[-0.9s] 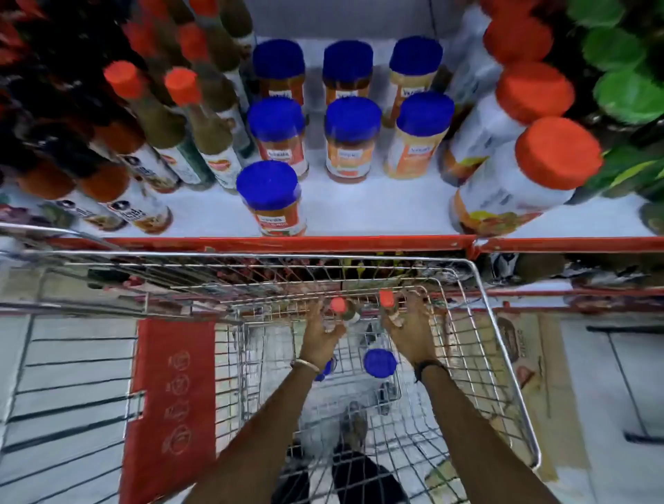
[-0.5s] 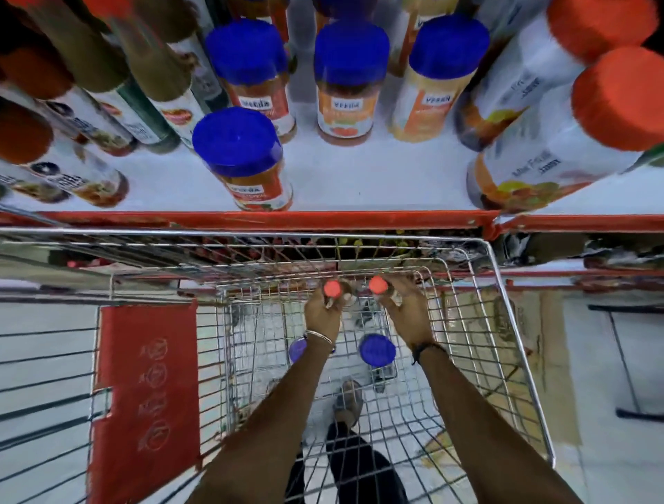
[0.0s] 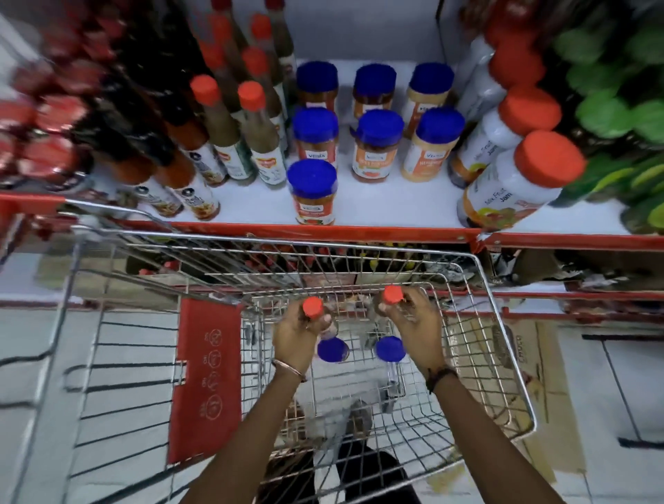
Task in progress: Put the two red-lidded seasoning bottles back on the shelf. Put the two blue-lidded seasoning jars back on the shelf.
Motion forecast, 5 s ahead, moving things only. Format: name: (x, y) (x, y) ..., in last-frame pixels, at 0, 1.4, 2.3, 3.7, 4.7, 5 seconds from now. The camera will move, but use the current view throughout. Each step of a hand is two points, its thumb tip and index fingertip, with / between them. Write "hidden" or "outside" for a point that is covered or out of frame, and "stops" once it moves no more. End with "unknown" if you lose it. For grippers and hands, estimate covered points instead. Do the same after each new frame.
red-lidded green sauce bottle: (320, 317) (215, 175) (221, 178) stops
red-lidded green sauce bottle: (385, 306) (253, 169) (259, 166) stops
blue-lidded seasoning jar: (334, 350) (334, 350) (334, 350) (350, 344) (392, 190) (393, 192)
blue-lidded seasoning jar: (389, 348) (389, 348) (389, 348) (413, 340) (437, 185) (439, 192)
left hand: (328, 319)/(318, 304) (206, 158)/(200, 116) (271, 272)/(271, 243) (344, 357)/(347, 318) (393, 203)/(391, 160) (388, 199)/(392, 157)
right hand: (381, 306)/(385, 294) (241, 155)/(244, 146) (330, 259)/(337, 236) (403, 359)/(406, 328) (445, 193)/(435, 161) (444, 198)/(435, 165)

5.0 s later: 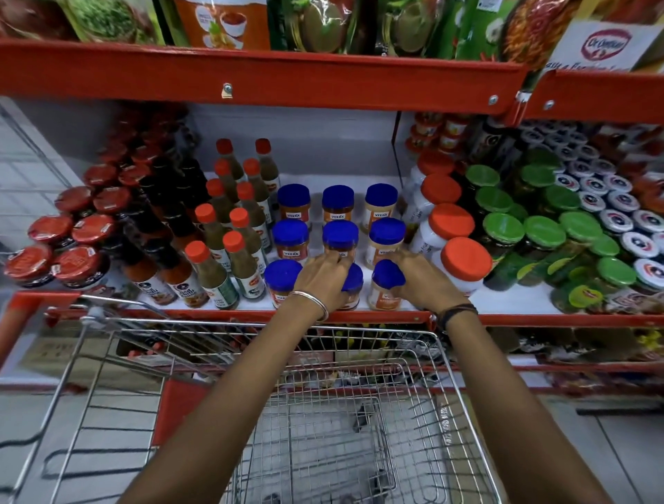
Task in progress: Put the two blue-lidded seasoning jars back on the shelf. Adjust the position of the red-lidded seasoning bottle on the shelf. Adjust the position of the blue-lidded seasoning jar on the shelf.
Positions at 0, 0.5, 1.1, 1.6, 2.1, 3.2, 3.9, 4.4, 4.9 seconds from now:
red-lidded green sauce bottle: (212, 276) (212, 276) (210, 279) (208, 278) (204, 279) (197, 283) stops
left hand: (345, 291)/(348, 258) (294, 274)/(297, 256) (194, 261)/(205, 239) (195, 257)/(200, 242) (195, 263)/(200, 237) (197, 269)/(201, 241) (205, 261)/(200, 248) (324, 283)/(348, 286) (307, 277)/(328, 272)
right hand: (390, 290)/(382, 263) (337, 274)/(342, 237) (229, 250)/(217, 225) (231, 253)/(224, 236) (220, 263)/(226, 249) (217, 271)/(225, 250) (322, 296)/(324, 283) (363, 292)/(363, 278) (368, 295)/(348, 283)

